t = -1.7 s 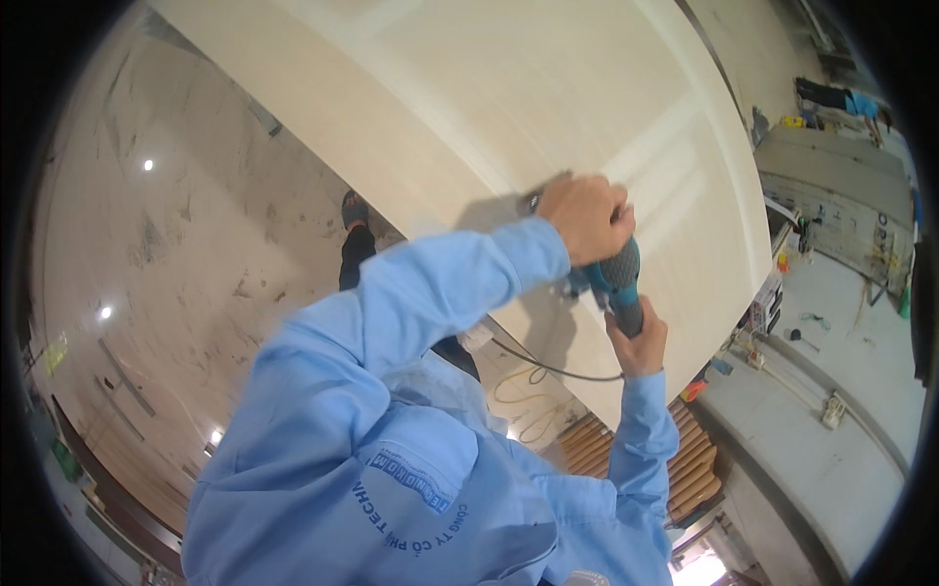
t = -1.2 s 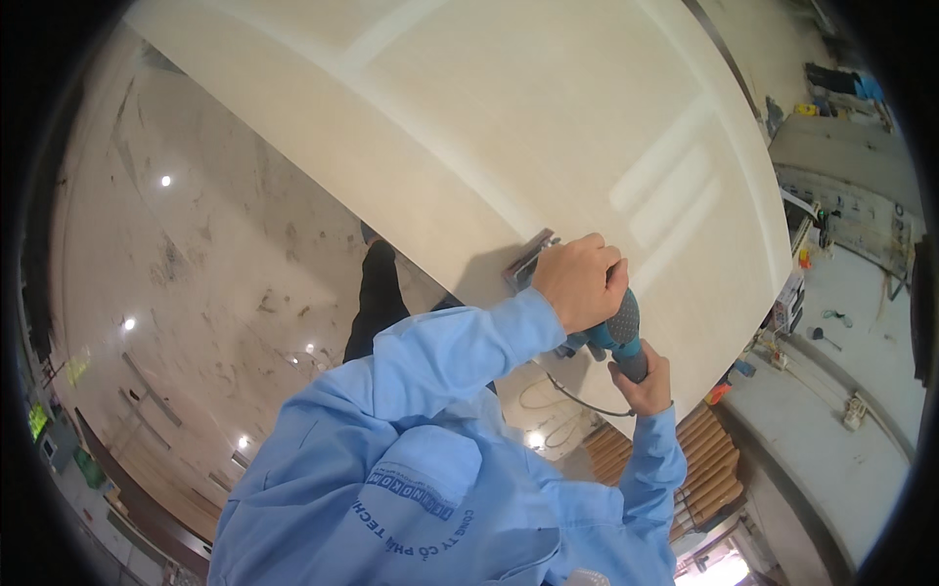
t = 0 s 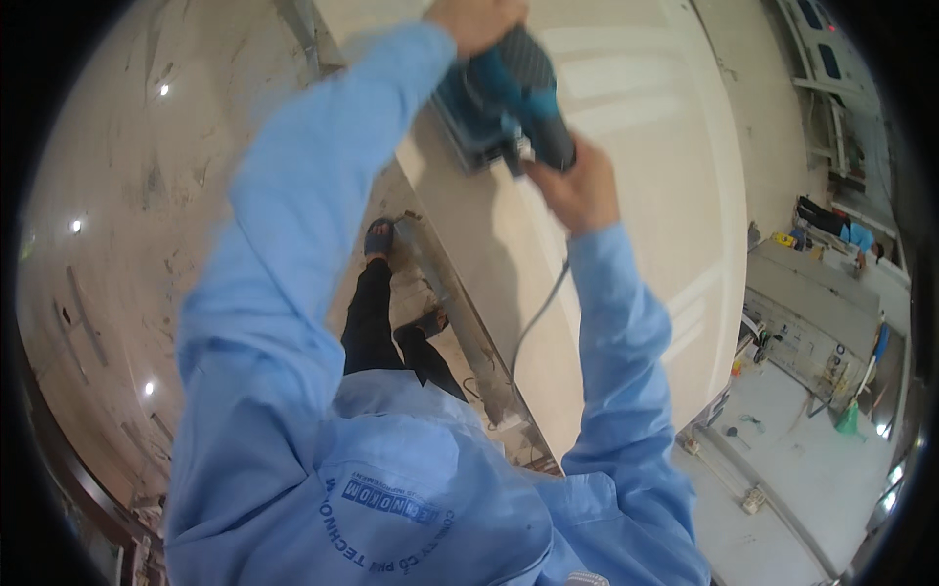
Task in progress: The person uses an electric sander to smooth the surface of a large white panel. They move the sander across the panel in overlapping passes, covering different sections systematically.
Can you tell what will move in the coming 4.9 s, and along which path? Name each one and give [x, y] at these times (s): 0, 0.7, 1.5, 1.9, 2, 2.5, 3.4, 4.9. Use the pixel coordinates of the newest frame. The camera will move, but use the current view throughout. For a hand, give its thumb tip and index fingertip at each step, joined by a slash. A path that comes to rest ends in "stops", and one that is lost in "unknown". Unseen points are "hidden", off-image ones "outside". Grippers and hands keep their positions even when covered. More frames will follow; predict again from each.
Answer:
teal electric sander: [506, 95] [661, 295] [591, 398] [639, 305] [596, 316] [576, 215] [541, 343] [497, 306]
left hand: [511, 18]/[505, 18] [686, 292]/[683, 282] [622, 427]/[626, 417] [674, 291]/[673, 286] [631, 286]/[638, 280] [600, 174]/[604, 159] [555, 336]/[564, 322] [520, 294]/[524, 281]
right hand: [522, 158]/[542, 149] [637, 322]/[649, 324] [571, 441]/[582, 439] [614, 333]/[625, 333] [568, 353]/[587, 345] [561, 262]/[587, 246] [540, 386]/[558, 369] [515, 364]/[529, 353]

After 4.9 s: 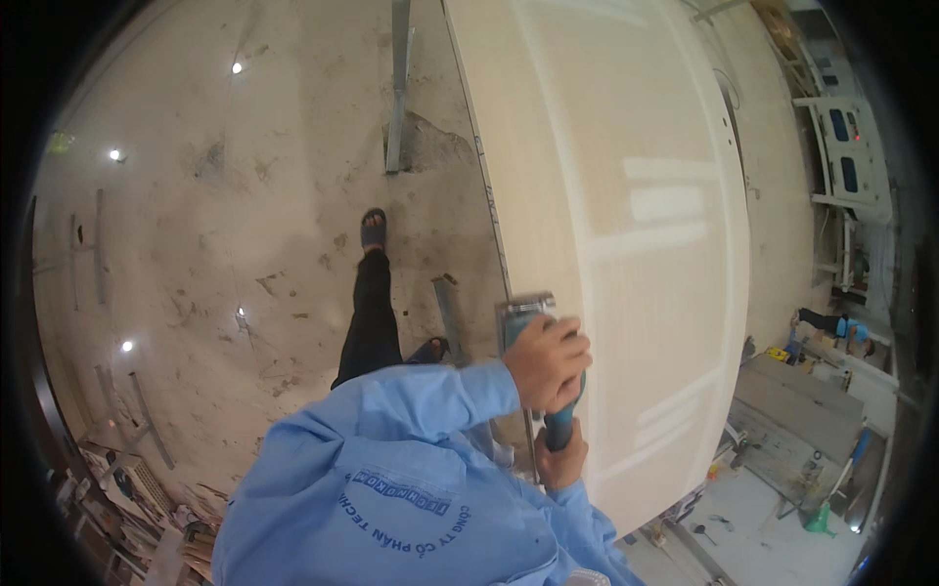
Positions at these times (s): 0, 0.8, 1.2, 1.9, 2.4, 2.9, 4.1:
teal electric sander: [546, 374] [504, 29] [528, 225] outside [467, 35] [544, 198] [525, 149]
dark power cord: [543, 460] [543, 460] [543, 460] [543, 460] [543, 460] [543, 460] [445, 338]
left hand: [573, 367]/[579, 357] outside [561, 198]/[571, 187] outside outside/[477, 1] [583, 173]/[588, 182] [512, 119]/[570, 127]
right hand: [543, 425]/[557, 418] [505, 50]/[529, 51] [528, 302]/[547, 299] outside [441, 80]/[465, 73] [483, 221]/[510, 227] [480, 444]/[473, 449]

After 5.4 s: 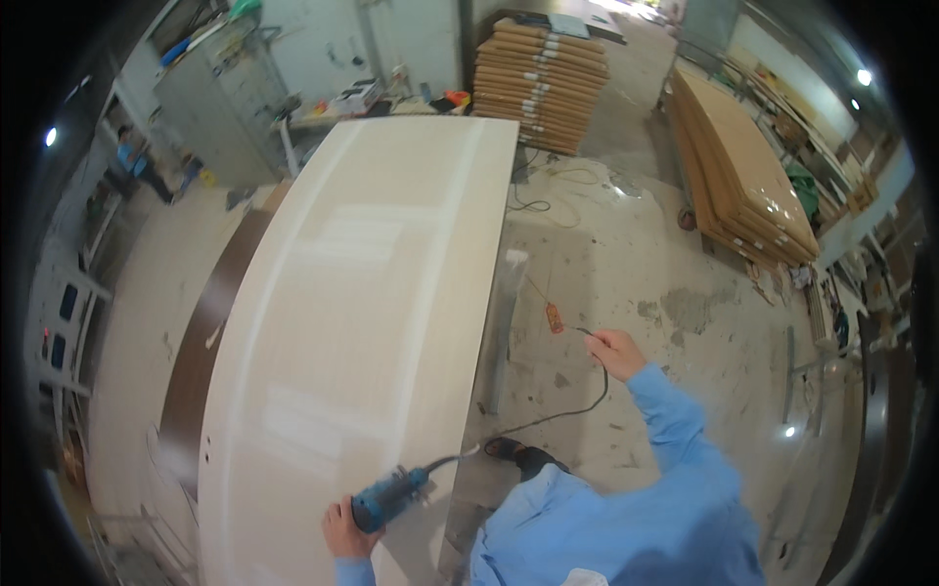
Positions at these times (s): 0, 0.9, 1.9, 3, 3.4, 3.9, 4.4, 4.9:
teal electric sander: [386, 500] [390, 562] outside outside outside outside outside outside
dark power cord: [565, 413] hidden outside stops
left hand: [381, 526]/[349, 498] [411, 576]/[362, 568] outside outside outside outside outside outside
right hand: [587, 338]/[591, 354] [417, 543]/[395, 534] outside outside outside [410, 584]/[392, 580] outside outside

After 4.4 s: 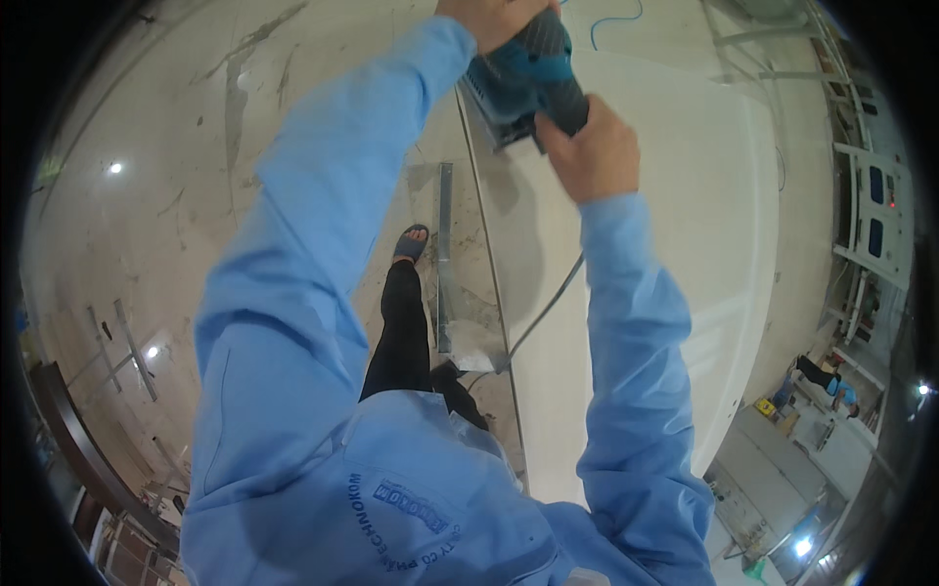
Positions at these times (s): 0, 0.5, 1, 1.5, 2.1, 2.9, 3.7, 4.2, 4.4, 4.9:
teal electric sander: [528, 76] [514, 244] [522, 317] [514, 80] [547, 98] [503, 208] [580, 97] [598, 354] [589, 385] [576, 85]
left hand: [551, 18]/[544, 25] [530, 239]/[548, 217] [546, 329]/[565, 318] [527, 30]/[533, 34] [565, 47]/[563, 50] [532, 181]/[539, 173] [632, 45]/[612, 48] [652, 366]/[642, 357] [647, 399]/[639, 392] [624, 34]/[607, 38]
right hand: [543, 143]/[578, 145] [528, 327]/[554, 314] [527, 387]/[553, 380] [523, 154]/[556, 153] [548, 152]/[577, 156] [514, 293]/[542, 292] [591, 155]/[606, 157] [593, 416]/[606, 405] [587, 443]/[598, 430] [589, 140]/[605, 141]

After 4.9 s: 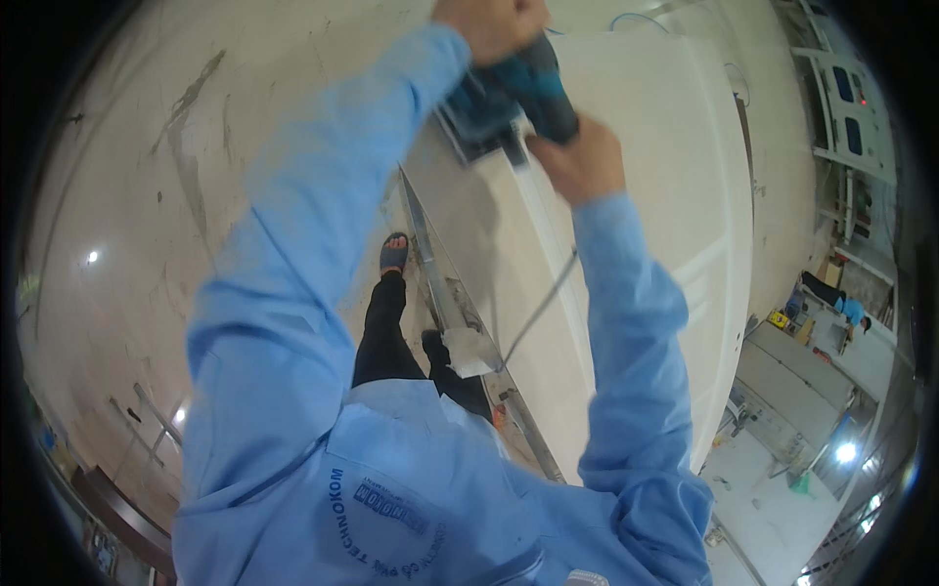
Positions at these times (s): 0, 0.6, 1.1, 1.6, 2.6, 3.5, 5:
teal electric sander: [506, 88] [586, 342] [563, 238] [560, 119] [621, 338] [628, 461] [652, 393]
left hand: [543, 21]/[527, 27] [635, 354]/[628, 349] [589, 196]/[585, 192] [570, 50]/[568, 51] [636, 326]/[640, 319] [641, 480]/[647, 477] [681, 379]/[676, 372]
right hand: [533, 142]/[550, 134] [596, 396]/[609, 391] [571, 286]/[590, 286] [576, 163]/[596, 156] [618, 369]/[631, 362] [621, 485]/[629, 482] [641, 419]/[651, 409]

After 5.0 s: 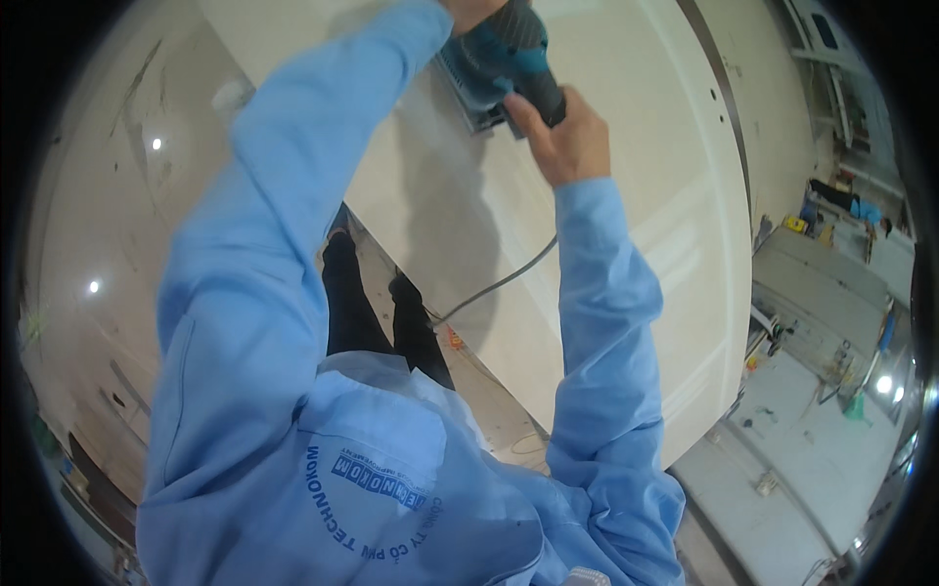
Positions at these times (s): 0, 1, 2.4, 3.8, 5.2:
teal electric sander: [502, 59] [418, 183] [543, 157] [695, 143] [633, 58]
left hand: [528, 5]/[527, 15] [408, 143]/[407, 139] [580, 101]/[580, 109] [721, 148]/[729, 143] [668, 47]/[676, 50]
right hand: [514, 120]/[549, 127] [442, 255]/[477, 244] [513, 215]/[544, 223] [672, 154]/[678, 166] [607, 77]/[629, 88]

